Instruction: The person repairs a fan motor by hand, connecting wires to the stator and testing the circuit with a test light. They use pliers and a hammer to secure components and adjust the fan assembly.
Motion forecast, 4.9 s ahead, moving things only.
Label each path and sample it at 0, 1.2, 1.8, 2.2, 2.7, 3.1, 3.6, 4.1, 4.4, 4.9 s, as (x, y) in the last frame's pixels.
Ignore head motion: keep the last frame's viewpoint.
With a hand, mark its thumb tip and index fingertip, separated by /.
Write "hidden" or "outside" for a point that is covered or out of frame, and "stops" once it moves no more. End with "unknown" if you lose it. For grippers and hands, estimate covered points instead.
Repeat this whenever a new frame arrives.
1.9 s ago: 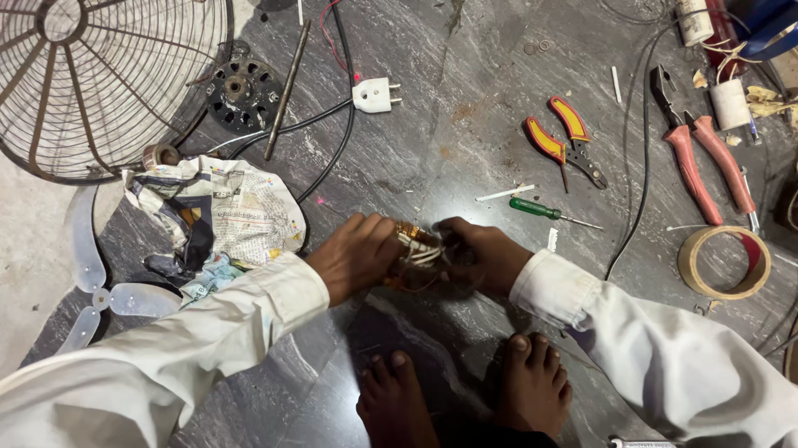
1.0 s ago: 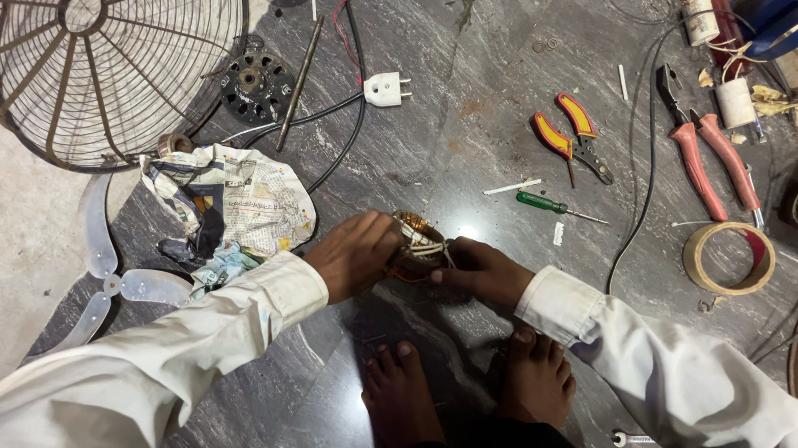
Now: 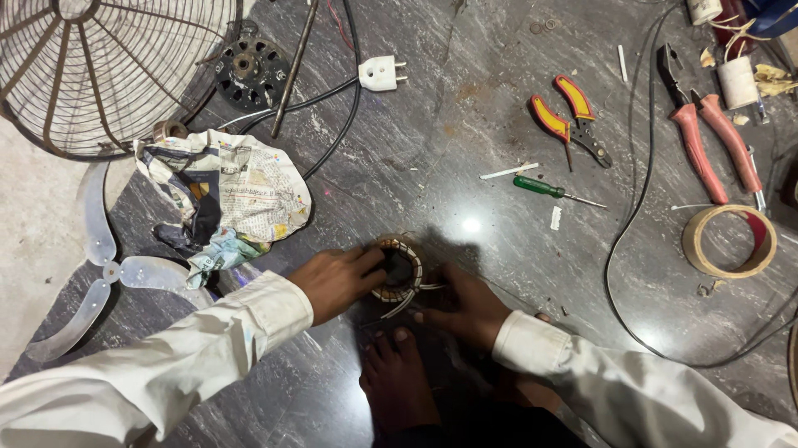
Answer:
copper-wound motor stator: (394, 269) (426, 146) (442, 146) (437, 136) (434, 139) (410, 126) outside outside outside outside
left hand: (357, 288)/(381, 273) (433, 184)/(429, 165) (448, 173)/(448, 113) (451, 175)/(435, 90) (446, 176)/(417, 109) (416, 105)/(389, 102) outside outside outside outside
right hand: (419, 318)/(431, 280) (453, 187)/(470, 123) (528, 162)/(495, 122) (449, 174)/(454, 104) (460, 162)/(458, 124) (461, 100)/outside (446, 64)/outside outside unknown

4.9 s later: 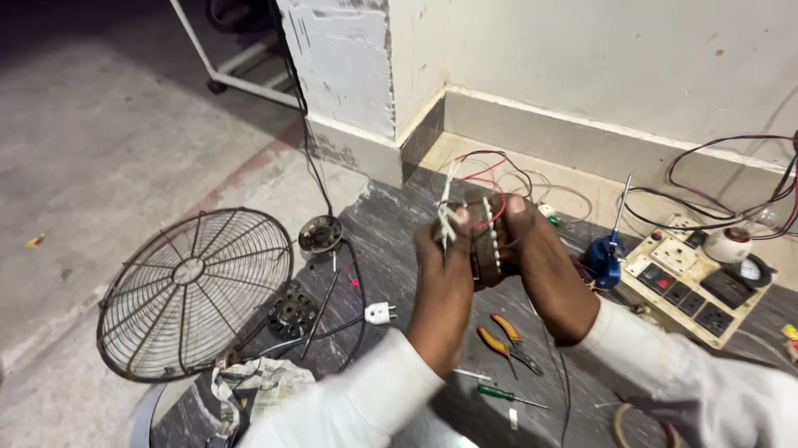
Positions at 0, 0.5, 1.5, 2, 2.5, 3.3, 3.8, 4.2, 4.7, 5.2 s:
copper-wound motor stator: (480, 241) (459, 217) (467, 196) (465, 196) (471, 200) (475, 194) (418, 216) (330, 303) (317, 426) (317, 426)
yellow and red wire stripper: (509, 343) (509, 343) (509, 343) (509, 343) (509, 343) (509, 343) (509, 343) (509, 343) (524, 369) outside
green-handled screwdriver: (506, 395) (506, 395) (506, 395) (506, 395) (506, 395) (506, 395) (506, 395) (506, 395) (522, 405) outside
white plug with black cord: (378, 312) (378, 312) (378, 312) (378, 312) (378, 312) (378, 312) (378, 312) (378, 312) (378, 312) (391, 282)
left hand: (455, 230)/(453, 226) (444, 217)/(456, 197) (457, 215)/(455, 200) (454, 214)/(456, 202) (469, 222)/(465, 203) (442, 204)/(456, 193) (392, 198)/(384, 197) (312, 309)/(300, 307) outside/(306, 431) (402, 334)/(404, 300)
right hand: (524, 202)/(477, 217) (493, 220)/(495, 199) (493, 228)/(477, 207) (499, 201)/(488, 215) (502, 202)/(498, 203) (505, 193)/(498, 188) (581, 235)/(571, 221) (526, 384)/(513, 310) (551, 426)/(512, 382) (589, 387)/(564, 347)

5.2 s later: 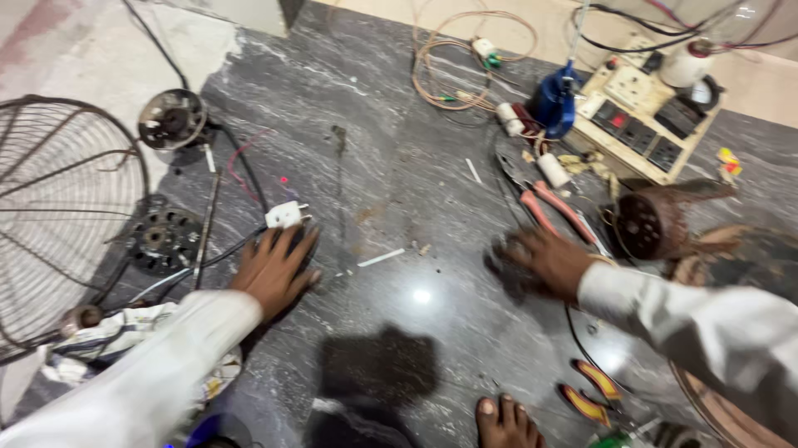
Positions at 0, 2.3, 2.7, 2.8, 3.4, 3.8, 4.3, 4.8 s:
copper-wound motor stator: (218, 437) (218, 437) (218, 437) (218, 437) (218, 437) (218, 437) (218, 437) outside
white plug with black cord: (284, 215) (158, 259) stops
fan stand pole with wire guard: hidden outside outside outside (380, 184) (376, 224) (420, 252) (405, 252)
right hand: (527, 286)/(502, 249) (520, 326)/(520, 304) (713, 116)/(745, 55) outside (620, 272)/(623, 221) (602, 311)/(607, 259) (612, 338)/(613, 294) (549, 317)/(558, 277)

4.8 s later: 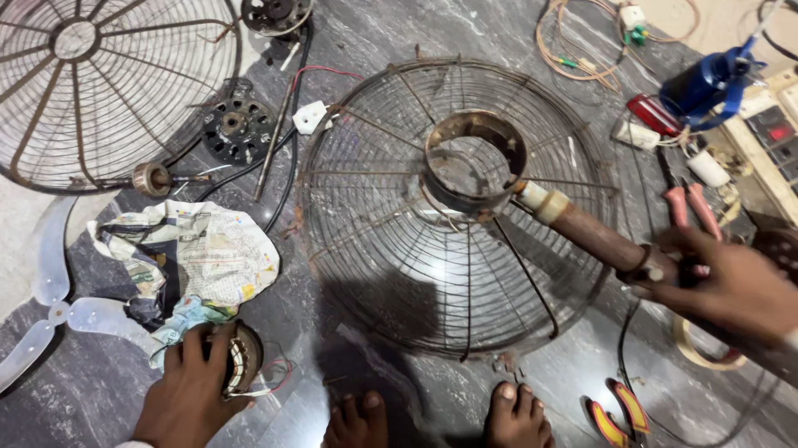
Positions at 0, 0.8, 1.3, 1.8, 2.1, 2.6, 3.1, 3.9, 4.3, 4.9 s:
copper-wound motor stator: (233, 358) (282, 354) (321, 319) (292, 277) (281, 264) (345, 236) (494, 131) (474, 112) (480, 100) (493, 100)
left hand: (245, 401)/(228, 319) (269, 420)/(252, 307) (319, 393)/(304, 267) (297, 338)/(286, 236) (281, 319)/(274, 235) (343, 297)/(323, 196) (482, 195)/(472, 94) (492, 152)/(449, 81) (511, 131)/(449, 76) (527, 93)/(444, 66)
right hand: (626, 300)/(643, 264) (612, 290)/(633, 258) (626, 297)/(641, 263) (627, 306)/(640, 275) (628, 310)/(638, 280) (621, 306)/(633, 277) (580, 269)/(590, 200) (544, 154)/(542, 163) (573, 140)/(555, 132) (480, 179)/(531, 77)

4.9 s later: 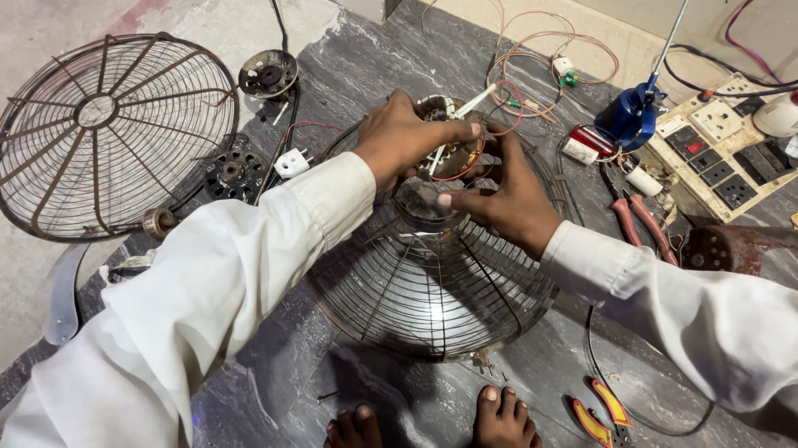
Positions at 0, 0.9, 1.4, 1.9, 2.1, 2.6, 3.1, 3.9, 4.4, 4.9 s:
copper-wound motor stator: (446, 137) (432, 168) (439, 175) (442, 178) (449, 174) (543, 187) (608, 177) (555, 219) (563, 236) (578, 236)
fan stand pole with wire guard: (443, 236) (443, 236) (443, 236) (443, 236) (443, 236) (442, 230) (392, 271) (373, 273) (362, 259) (351, 236)
left hand: (475, 131)/(413, 114) (449, 177)/(406, 138) (447, 199)/(418, 157) (451, 203)/(424, 147) (459, 200)/(431, 144) (571, 209)/(550, 152) (654, 196)/(635, 145) (580, 238)/(580, 194) (598, 225)/(591, 174) (537, 138)/(534, 122)
right hand: (444, 202)/(483, 119) (478, 201)/(483, 187) (448, 150)/(445, 130) (462, 170)/(470, 167) (490, 171)/(479, 178) (634, 329)/(639, 270) (593, 367)/(595, 328) (582, 368)/(580, 323) (616, 372)/(618, 357) (642, 126)/(628, 116)

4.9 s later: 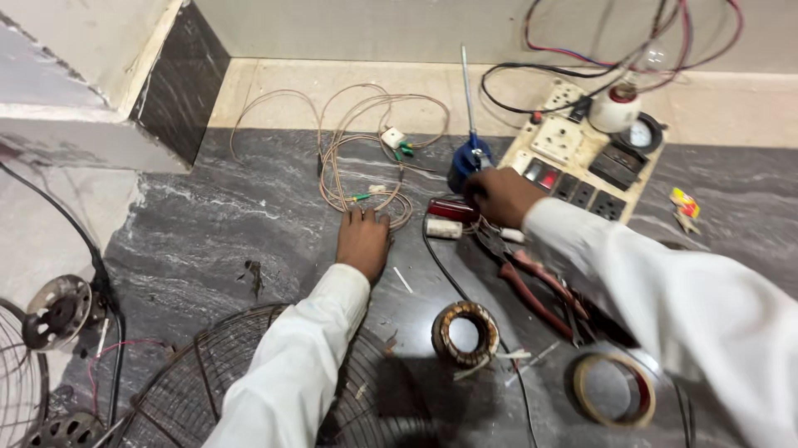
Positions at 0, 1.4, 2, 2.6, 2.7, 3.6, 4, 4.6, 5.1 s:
coiled copper-coloured wire with plug: (368, 168) (377, 172) (367, 165) (355, 162) (349, 157) (358, 145) (380, 163) (395, 173) (381, 206)
left hand: (389, 241)/(382, 223) (393, 239)/(353, 206) (396, 245)/(359, 213) (400, 247)/(362, 216) (399, 248)/(362, 217) (389, 243)/(369, 214) (367, 216)/(362, 199) (322, 82)/(340, 98) (342, 161)/(352, 166)
right hand: (479, 204)/(464, 194) (420, 160)/(426, 136) (372, 105)/(377, 104) (312, 146)/(335, 109) (303, 156)/(324, 109) (323, 124)/(335, 128) (391, 151)/(397, 157) (443, 165)/(441, 161) (438, 130)/(472, 110)

